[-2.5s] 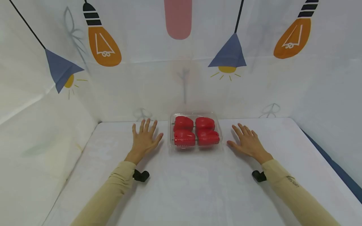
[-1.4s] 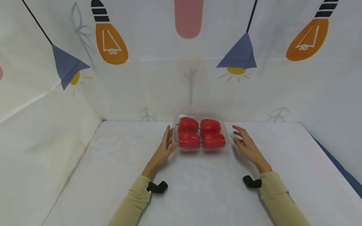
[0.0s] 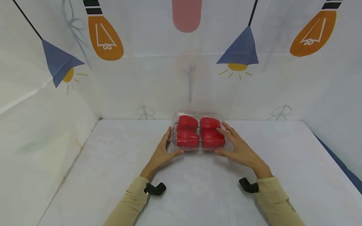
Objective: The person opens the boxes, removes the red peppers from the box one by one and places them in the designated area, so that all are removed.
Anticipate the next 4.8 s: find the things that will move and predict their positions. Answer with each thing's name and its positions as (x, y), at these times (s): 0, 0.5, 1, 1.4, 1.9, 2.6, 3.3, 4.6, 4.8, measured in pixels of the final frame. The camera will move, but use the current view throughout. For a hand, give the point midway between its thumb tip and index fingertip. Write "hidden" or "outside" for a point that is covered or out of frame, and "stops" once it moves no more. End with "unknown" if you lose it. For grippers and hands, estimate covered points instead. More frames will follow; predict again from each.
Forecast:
right hand: (218, 142) (217, 143) (218, 143) (220, 144) (220, 144) (223, 143) (222, 142) (224, 136) (227, 130)

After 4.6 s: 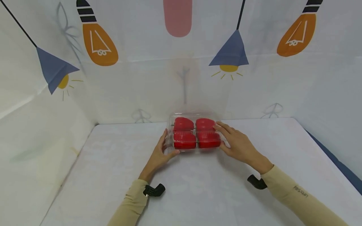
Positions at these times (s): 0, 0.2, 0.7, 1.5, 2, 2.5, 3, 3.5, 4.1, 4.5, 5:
clear plastic clamshell box: (195, 131) (195, 131) (196, 126) (195, 122) stops
left hand: (173, 141) (173, 141) (173, 141) (173, 141) (168, 137) (167, 136) (168, 138) stops
right hand: (219, 135) (221, 129) (226, 107) (222, 100) (223, 103) (222, 120) (216, 131) (210, 138) (207, 141) stops

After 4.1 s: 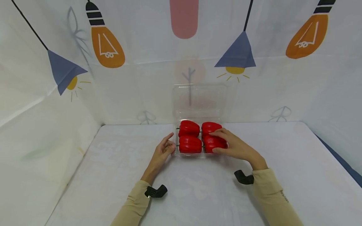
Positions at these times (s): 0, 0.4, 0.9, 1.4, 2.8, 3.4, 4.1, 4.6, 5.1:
red bell pepper: (215, 144) (216, 144) (216, 144) (217, 144) (217, 143) (218, 141) (217, 138) (221, 133) (225, 128)
right hand: (212, 144) (213, 144) (213, 144) (216, 144) (215, 142) (219, 138) (221, 134) (227, 128) (233, 124)

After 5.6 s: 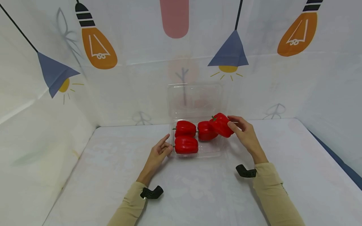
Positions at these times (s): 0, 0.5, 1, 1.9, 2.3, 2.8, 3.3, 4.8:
red bell pepper: (222, 125) (225, 122) (230, 121) (234, 125) stops
right hand: (231, 121) (235, 118) (240, 117) (245, 122) (246, 124) (246, 124) (247, 123) (234, 120)

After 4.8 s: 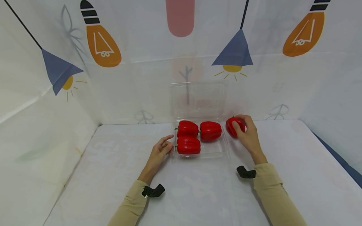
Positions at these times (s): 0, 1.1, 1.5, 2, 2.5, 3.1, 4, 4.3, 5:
red bell pepper: (210, 131) (210, 131) (210, 131) (211, 132) (210, 132) (211, 134) (218, 129) (219, 128) (225, 123)
right hand: (237, 120) (213, 132) (213, 133) (214, 134) (212, 134) (213, 135) (221, 128) (223, 127) (231, 122)

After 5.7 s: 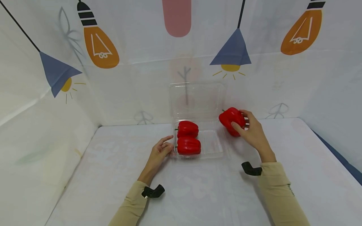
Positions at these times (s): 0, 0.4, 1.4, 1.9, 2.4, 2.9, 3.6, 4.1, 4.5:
red bell pepper: (232, 119) (239, 117) (250, 115) (252, 116) (253, 118) (253, 121) (253, 124) stops
right hand: (239, 117) (247, 114) (261, 115) (264, 116) (265, 118) (265, 120) (265, 124) stops

